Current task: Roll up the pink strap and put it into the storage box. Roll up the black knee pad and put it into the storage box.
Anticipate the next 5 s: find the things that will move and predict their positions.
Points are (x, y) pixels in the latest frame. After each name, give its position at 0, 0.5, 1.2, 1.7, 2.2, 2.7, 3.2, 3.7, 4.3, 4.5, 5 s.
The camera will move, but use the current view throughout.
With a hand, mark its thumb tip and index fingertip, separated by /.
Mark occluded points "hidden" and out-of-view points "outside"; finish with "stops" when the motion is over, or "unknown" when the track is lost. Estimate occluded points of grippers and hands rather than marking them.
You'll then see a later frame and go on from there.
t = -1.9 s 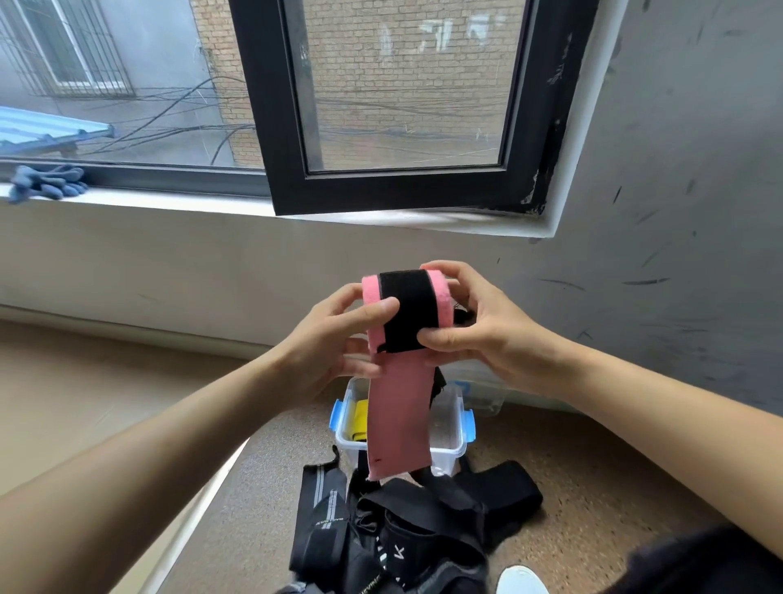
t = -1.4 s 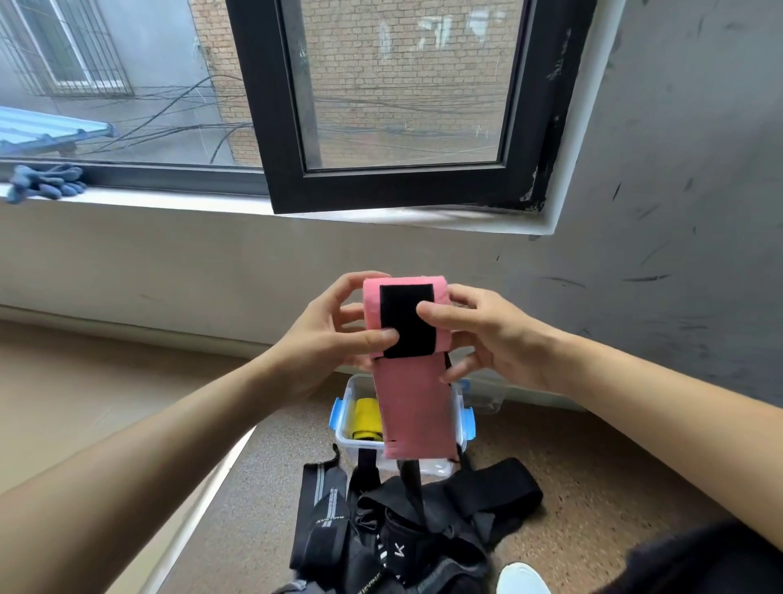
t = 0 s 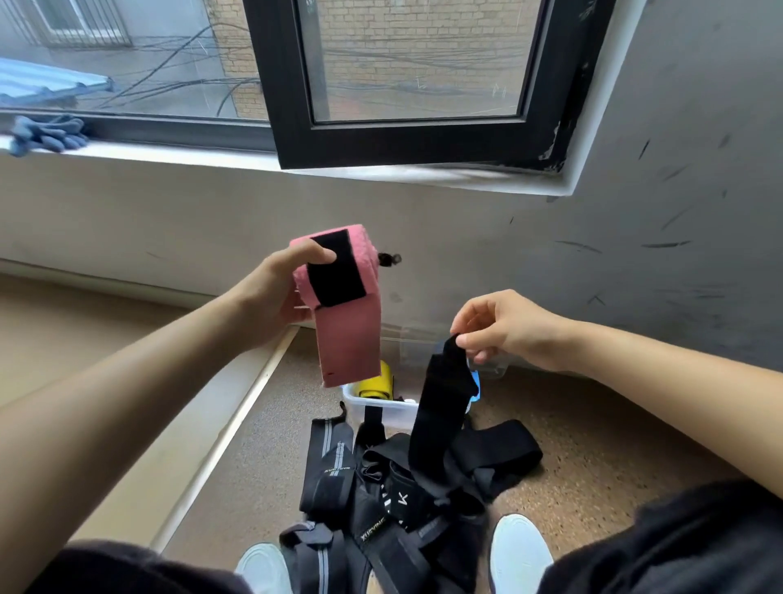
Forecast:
pink strap with black velcro: (343, 294) (398, 319) (416, 303) (407, 291) (418, 298) (401, 300) (409, 363) (402, 378) stops
black XUEYING wrap: (440, 410) (435, 454) (435, 454) (435, 454) (435, 454) (435, 454) (435, 454) (435, 454) (440, 456) (434, 453) (412, 417)
left hand: (331, 262)/(347, 258) (398, 291)/(406, 274) (401, 262)/(412, 298) (402, 280)/(399, 263) (403, 282)/(408, 274) (404, 304)/(385, 295) (390, 390)/(379, 371) (376, 400)/(376, 396) (409, 489)/(415, 462) (405, 464)/(404, 464) (357, 373)/(359, 377)
right hand: (459, 345)/(457, 339) (433, 264)/(403, 294) (426, 297)/(423, 256) (427, 278)/(408, 256) (422, 292)/(420, 282) (406, 287)/(413, 298) (407, 361)/(421, 357) (402, 374)/(421, 375) (462, 456)/(452, 442) (457, 479)/(444, 457) (458, 444)/(451, 439)

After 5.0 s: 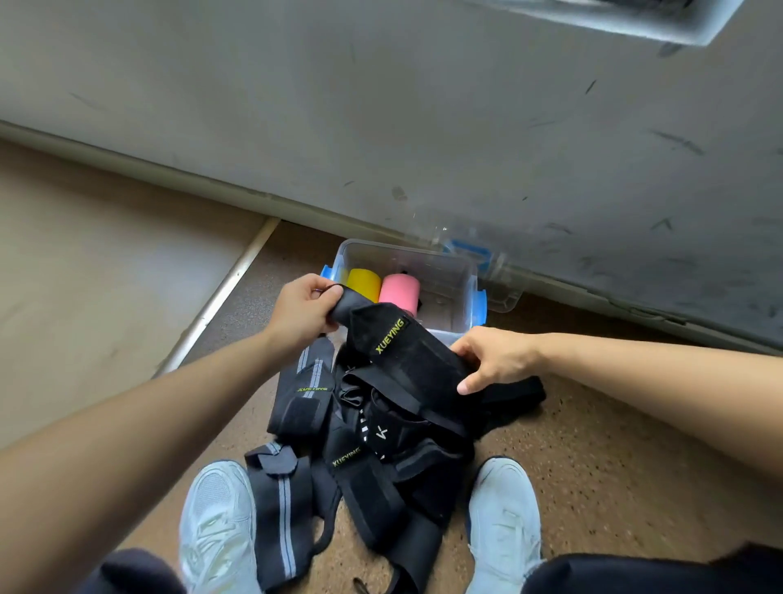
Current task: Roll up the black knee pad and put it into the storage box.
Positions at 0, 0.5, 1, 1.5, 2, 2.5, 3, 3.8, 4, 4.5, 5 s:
black XUEYING wrap: (404, 349) (399, 364) (434, 398) (461, 399) (464, 385) (462, 325) (454, 323) (561, 341) (571, 336) (580, 349) (542, 347)
black XUEYING wrap: (377, 505) (377, 505) (377, 505) (383, 505) (354, 447) (302, 344) (356, 404) (520, 416) (529, 408) (531, 394) (491, 402)
dark wrap with grey stripes: (305, 389) (305, 389) (305, 389) (305, 389) (290, 423) (271, 389) (241, 434) (253, 382) stops
black knee brace with K logo: (404, 438) (404, 438) (404, 438) (404, 438) (404, 438) (404, 438) (404, 438) (412, 436) (435, 432) (389, 412) (375, 422)
left hand: (338, 290)/(340, 295) (358, 316)/(360, 321) (331, 361)/(330, 360) (355, 468)/(364, 443) (362, 392)/(354, 403) (335, 283)/(330, 299) (375, 280)/(371, 297) (434, 449)/(465, 351) (437, 473)/(445, 380) (398, 364)/(388, 398) (332, 391)/(321, 385)
right hand: (457, 390)/(448, 383) (432, 368)/(421, 317) (412, 379)/(408, 377) (447, 374)/(428, 366) (430, 355)/(431, 363) (431, 286)/(425, 299) (412, 300)/(383, 310) (539, 313)/(505, 325) (546, 308)/(519, 315) (547, 314)/(547, 319) (516, 303)/(508, 314)

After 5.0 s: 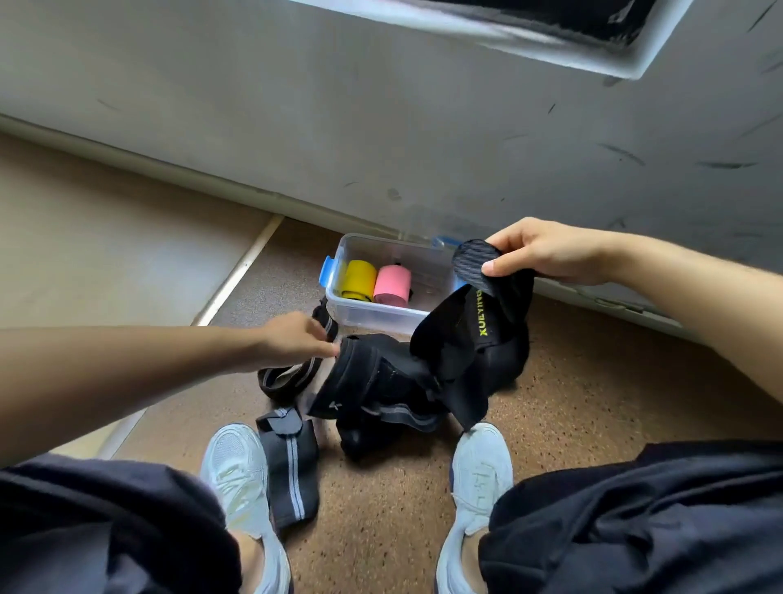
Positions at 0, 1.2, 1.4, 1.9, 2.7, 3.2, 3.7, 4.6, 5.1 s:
black XUEYING wrap: (508, 312) (455, 279) (451, 238) (462, 255) (435, 248) (433, 245) (428, 246) (417, 256) (443, 262)
black XUEYING wrap: (465, 343) (346, 218) (369, 200) (395, 235) (387, 173) (401, 168) (401, 133) (406, 143) (409, 162)
black knee brace with K logo: (373, 382) (350, 384) stops
left hand: (340, 351)/(329, 349) (359, 212)/(362, 193) (367, 216)/(367, 192) (386, 195)/(380, 218) (386, 180)/(406, 182) (403, 180)/(420, 181) (409, 196)/(400, 171) (420, 175)/(428, 175) (407, 170)/(407, 204)
right hand: (486, 274)/(480, 283) (452, 200)/(432, 209) (460, 152)/(433, 163) (437, 200)/(432, 208) (434, 181)/(435, 178) (428, 185)/(449, 186) (434, 169)/(441, 179) (428, 166)/(447, 196) (436, 186)/(433, 187)

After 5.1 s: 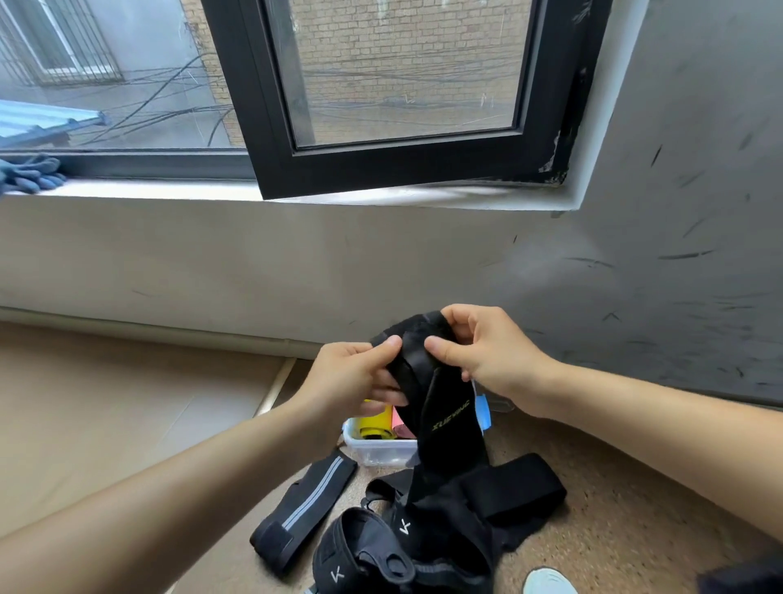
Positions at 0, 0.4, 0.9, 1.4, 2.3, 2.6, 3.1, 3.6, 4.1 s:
black XUEYING wrap: (449, 416) (490, 450) (544, 461) (456, 506) stops
black XUEYING wrap: (398, 355) (434, 425) (401, 435) (390, 421) (419, 392) (415, 399) (418, 390) (408, 392) (410, 401)
left hand: (400, 336)/(405, 365) (408, 410)/(433, 386) (362, 437)/(350, 445) (394, 384)/(394, 388) (404, 372)/(408, 329) (393, 341)/(400, 333) (397, 358)/(397, 326) (377, 334)/(395, 335) (388, 343)/(404, 334)
right hand: (428, 343)/(425, 343) (444, 398)/(422, 393) (501, 393)/(498, 390) (434, 408)/(422, 382) (426, 315)/(410, 362) (421, 320)/(402, 360) (421, 335)/(423, 334) (420, 330)/(416, 331) (429, 351)/(419, 340)

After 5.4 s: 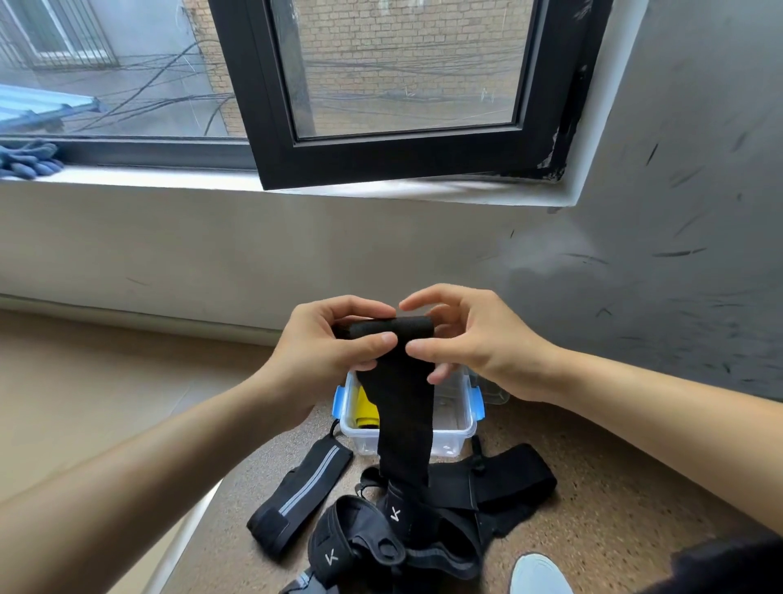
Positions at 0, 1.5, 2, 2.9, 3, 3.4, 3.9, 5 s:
black XUEYING wrap: (450, 487) (450, 487) (450, 487) (450, 487) (450, 487) (450, 487) (450, 501) (435, 472)
black XUEYING wrap: (399, 380) (414, 373) (405, 372) (400, 366) (400, 366) (407, 370) (406, 366) (402, 337)
left hand: (393, 340)/(395, 319) (393, 327)/(405, 324) (386, 331)/(391, 307) (393, 332)/(390, 302) (394, 336)/(391, 306) (393, 338)/(392, 306) (395, 332)/(397, 316) (396, 344)/(395, 308)
right hand: (412, 345)/(403, 317) (424, 334)/(412, 315) (415, 316)/(400, 320) (419, 298)/(391, 324) (415, 297)/(392, 325) (409, 309)/(402, 322) (419, 341)/(402, 310) (419, 341)/(411, 299)

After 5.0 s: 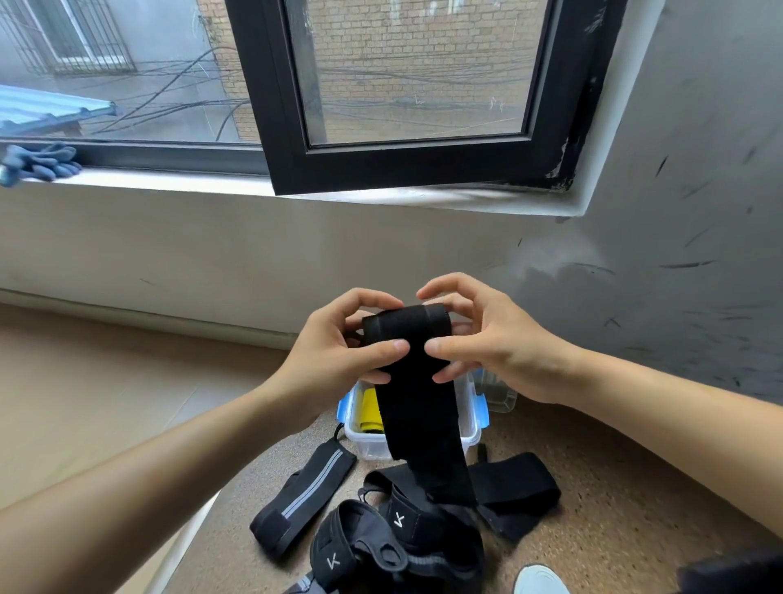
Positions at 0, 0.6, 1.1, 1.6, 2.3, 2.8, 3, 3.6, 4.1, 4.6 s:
black XUEYING wrap: (440, 478) (423, 452) (411, 431) (422, 421) (408, 424) (411, 393) (403, 395) (409, 380) stops
black XUEYING wrap: (410, 343) (411, 321) (404, 313) (410, 322) (403, 313) (410, 316) (405, 318) (408, 317) (410, 329) (404, 327)
left hand: (403, 350)/(403, 314) (410, 343)/(406, 304) (406, 332)/(404, 301) (409, 355)/(400, 290) (403, 343)/(399, 299) (403, 318)/(410, 308) (406, 330)/(406, 303) (411, 356)/(407, 296) (416, 323)/(414, 317) (410, 356)/(405, 302)
right hand: (426, 347)/(420, 306) (431, 341)/(417, 305) (424, 326)/(409, 290) (431, 318)/(412, 303) (426, 298)/(406, 313) (426, 336)/(415, 301) (423, 349)/(412, 301) (422, 315)/(403, 318) (428, 361)/(415, 311) (427, 321)/(403, 321)

